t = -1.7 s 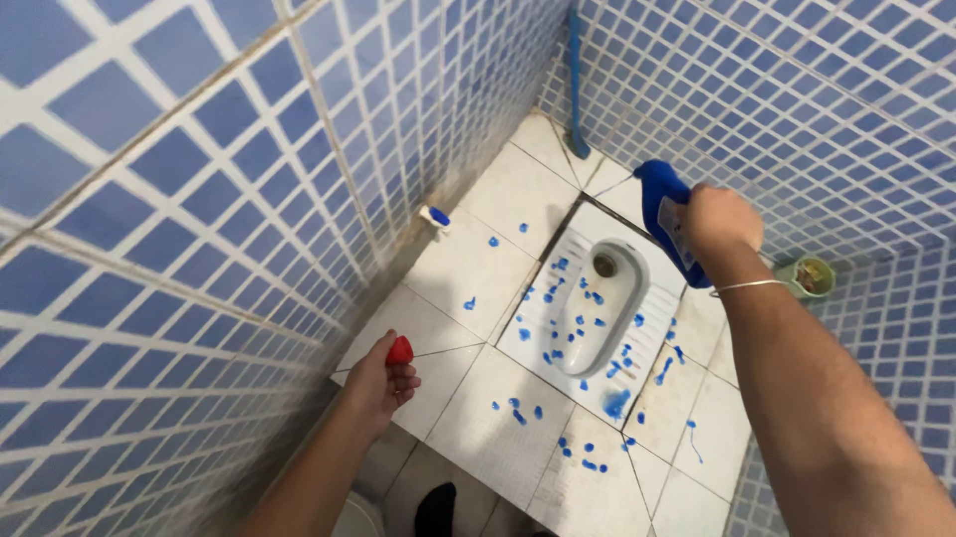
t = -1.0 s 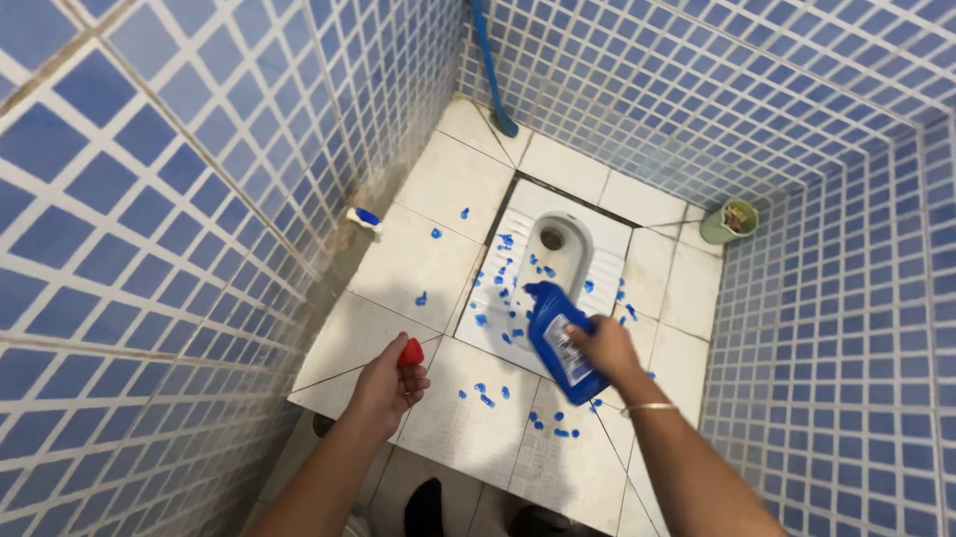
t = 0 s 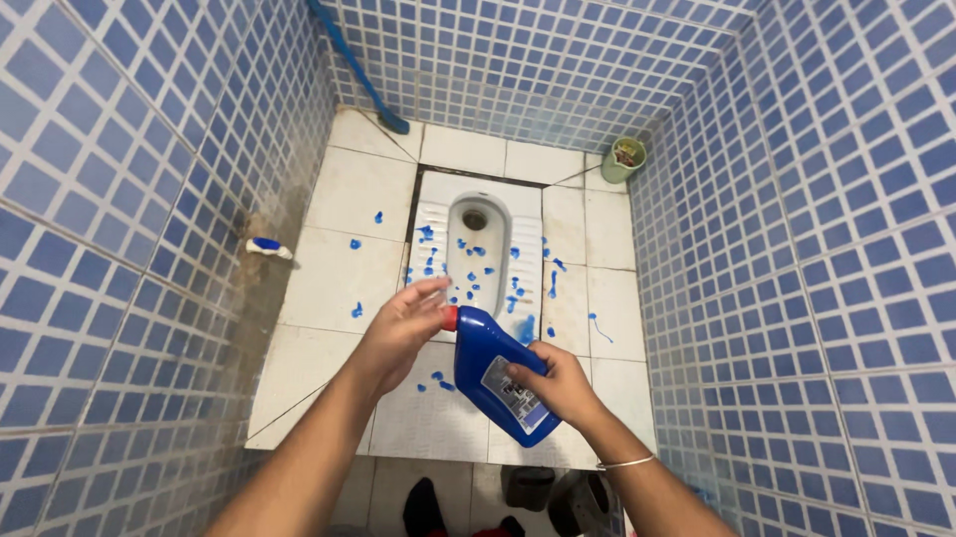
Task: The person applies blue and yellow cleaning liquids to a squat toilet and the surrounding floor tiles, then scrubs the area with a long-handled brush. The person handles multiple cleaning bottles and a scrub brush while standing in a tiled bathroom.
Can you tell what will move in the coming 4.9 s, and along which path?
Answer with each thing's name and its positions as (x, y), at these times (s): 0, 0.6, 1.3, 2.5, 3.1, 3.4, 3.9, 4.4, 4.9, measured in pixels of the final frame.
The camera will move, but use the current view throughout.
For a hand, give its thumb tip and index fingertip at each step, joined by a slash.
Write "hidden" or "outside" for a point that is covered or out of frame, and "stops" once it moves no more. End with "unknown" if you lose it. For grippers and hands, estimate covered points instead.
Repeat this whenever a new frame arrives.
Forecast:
blue toilet cleaner bottle: (503, 377) (530, 383) (526, 383) outside outside outside outside outside outside
red bottle cap: (450, 318) (474, 320) (466, 313) outside outside outside outside outside outside
left hand: (445, 311)/(448, 286) (471, 294)/(470, 325) (482, 323)/(477, 303) outside outside outside outside outside outside
right hand: (510, 370)/(518, 376) (534, 374)/(541, 378) (531, 363)/(529, 371) outside outside outside outside outside outside

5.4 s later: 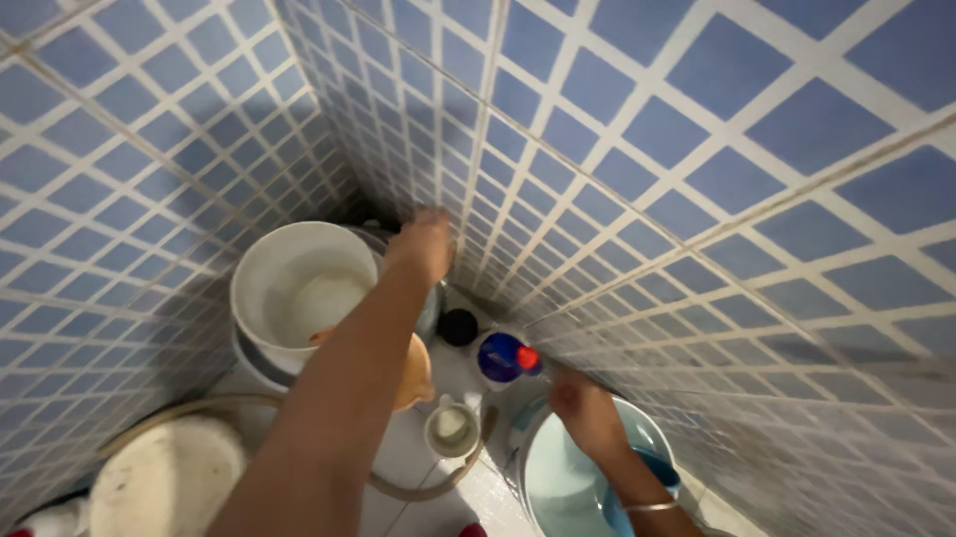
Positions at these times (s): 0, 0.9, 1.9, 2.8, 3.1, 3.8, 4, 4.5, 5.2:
clear bottle of yellow liquid: (472, 293) (519, 339) outside outside outside outside outside outside outside
left hand: (446, 247)/(441, 217) (485, 365)/(510, 350) unknown
right hand: (553, 399)/(559, 384) (505, 466)/(572, 402) outside outside outside outside outside outside unknown

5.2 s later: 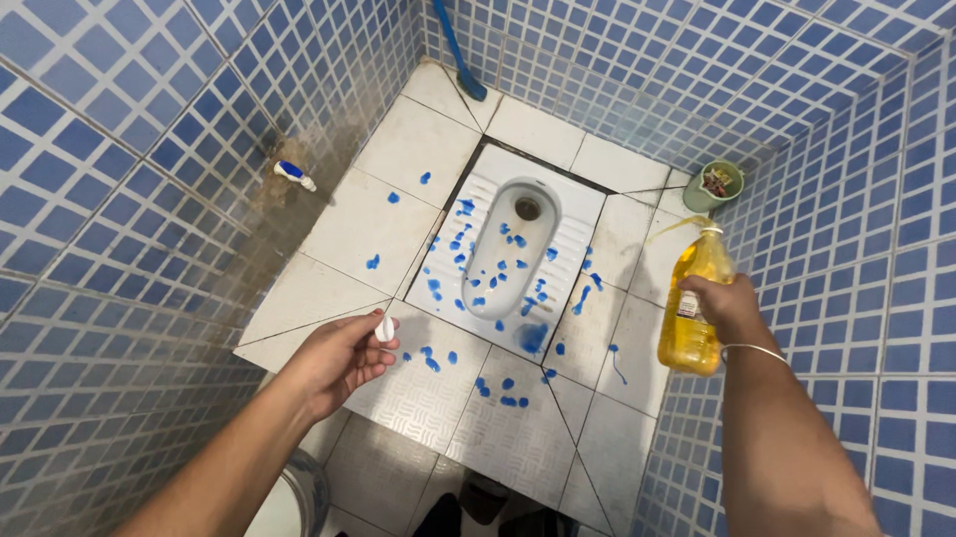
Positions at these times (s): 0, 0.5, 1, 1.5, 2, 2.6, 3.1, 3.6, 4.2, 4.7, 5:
clear bottle of yellow liquid: (696, 303) (687, 354) (631, 455) (626, 465) (601, 529) outside outside (452, 522) (420, 524) (339, 487) (324, 456)
white bottle cap: (385, 328) (386, 334) (387, 363) (368, 384) (341, 421) (242, 443) (159, 456) (133, 460) (142, 447) (86, 459) (58, 464)
left hand: (378, 315)/(395, 330) (377, 321)/(393, 337) (381, 349)/(393, 365) (362, 370)/(376, 385) (335, 406)/(348, 423) (232, 426)/(251, 443) (150, 441)/(167, 457) (121, 446)/(145, 460) (129, 432)/(153, 445) (70, 446)/(100, 457) (39, 454)/(65, 459)
right hand: (685, 281)/(711, 278) (674, 337)/(717, 326) (618, 436)/(648, 427) (614, 448)/(655, 437) (592, 513)/(634, 498) outside (418, 530)/(463, 516) (442, 497)/(485, 491) (402, 510)/(453, 480) (314, 475)/(364, 444) (299, 446)/(348, 414)

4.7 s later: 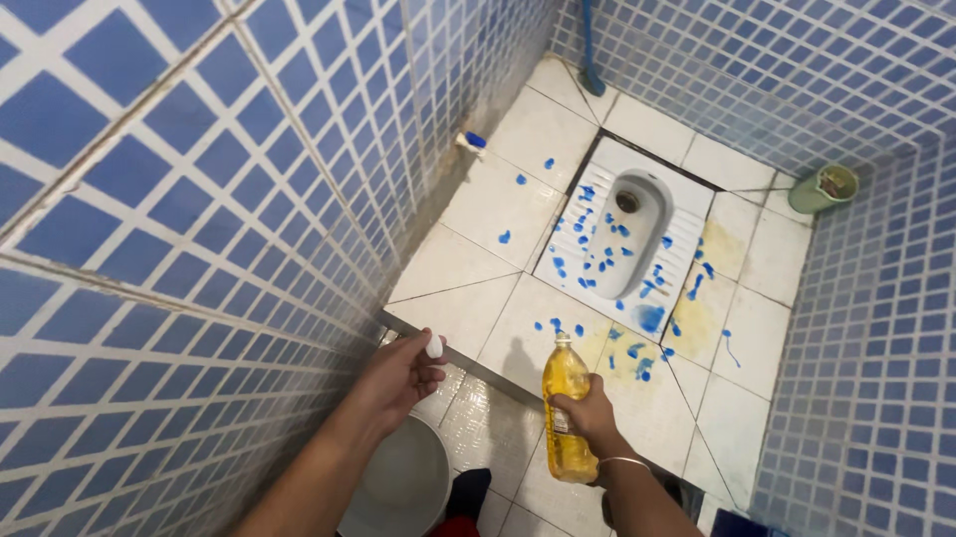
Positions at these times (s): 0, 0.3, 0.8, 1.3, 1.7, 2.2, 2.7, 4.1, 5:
clear bottle of yellow liquid: (569, 412) (558, 383) (560, 322) (594, 268) (593, 189) (571, 184) (506, 307) (674, 486) outside
white bottle cap: (435, 346) (412, 348) (402, 290) (453, 243) (456, 233) (442, 240) (398, 292) (583, 382) (725, 433)
left hand: (425, 334)/(442, 346) (401, 338)/(414, 346) (394, 274)/(410, 292) (443, 233)/(460, 244) (445, 224)/(463, 231) (428, 230)/(449, 240) (386, 282)/(406, 292) (579, 366)/(588, 384) (726, 417)/(730, 437)
right hand: (554, 397)/(581, 380) (541, 371)/(570, 352) (549, 307)/(575, 293) (580, 253)/(604, 243) (576, 171)/(592, 169) (556, 173)/(577, 158) (488, 296)/(513, 271) (676, 466)/(709, 474) (802, 528)/outside

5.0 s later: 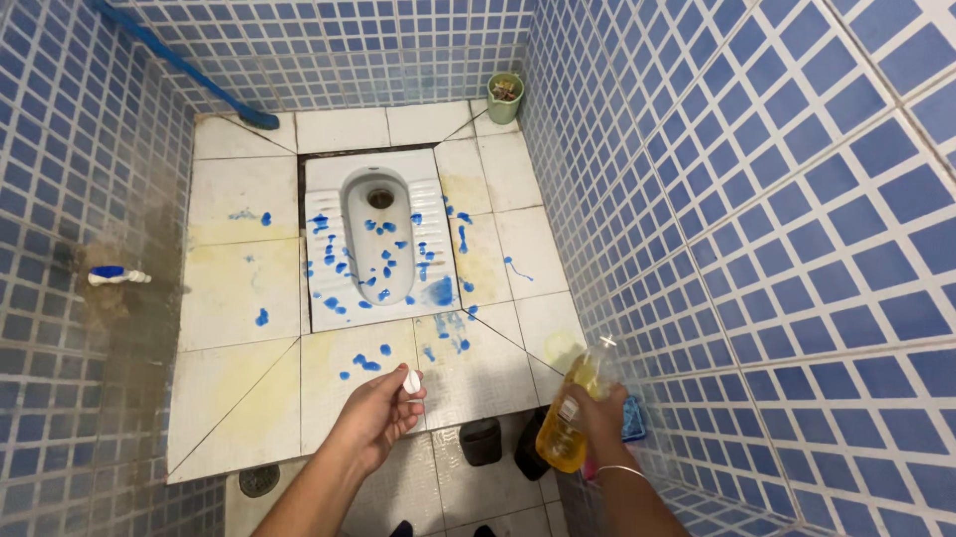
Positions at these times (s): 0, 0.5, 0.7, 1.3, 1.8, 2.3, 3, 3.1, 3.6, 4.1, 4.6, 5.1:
clear bottle of yellow liquid: (577, 407) (566, 409) (571, 382) (539, 258) (530, 195) (480, 304) (413, 501) (405, 529) outside outside outside outside
white bottle cap: (411, 382) (415, 375) (411, 367) (363, 302) (343, 277) (357, 287) (326, 471) (319, 511) outside outside hidden hidden
left hand: (402, 369)/(420, 381) (405, 363)/(421, 376) (401, 355)/(417, 368) (351, 290)/(365, 301) (334, 266)/(350, 275) (352, 287)/(358, 282) (335, 469)/(321, 462) (323, 507)/(306, 513) outside outside unknown
right hand: (567, 386)/(602, 379) (558, 385)/(587, 374) (559, 364)/(593, 350) (526, 239)/(556, 231) (519, 183)/(549, 168) (464, 309)/(488, 263) outside/(400, 441) outside/(391, 469) outside outside outside outside

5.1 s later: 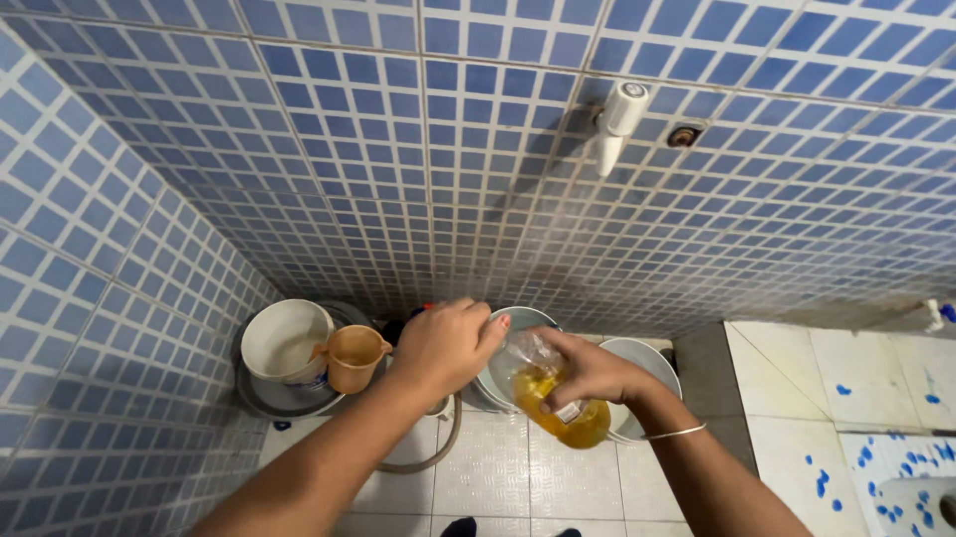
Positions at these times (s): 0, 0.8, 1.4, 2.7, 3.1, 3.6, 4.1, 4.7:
clear bottle of yellow liquid: (550, 388) (471, 368) (440, 375) hidden hidden hidden hidden hidden
white bottle cap: (468, 371) (437, 353) (436, 384) hidden hidden hidden hidden hidden
left hand: (509, 322)/(480, 334) (461, 359)/(435, 350) (447, 387)/(437, 371) (543, 399)/(538, 398) (707, 406)/(699, 402) (919, 494)/(902, 489) outside/(951, 509) outside/(948, 517)
right hand: (551, 411)/(519, 339) (482, 404)/(461, 346) (552, 432)/(556, 422) (640, 459)/(640, 461) outside outside outside outside

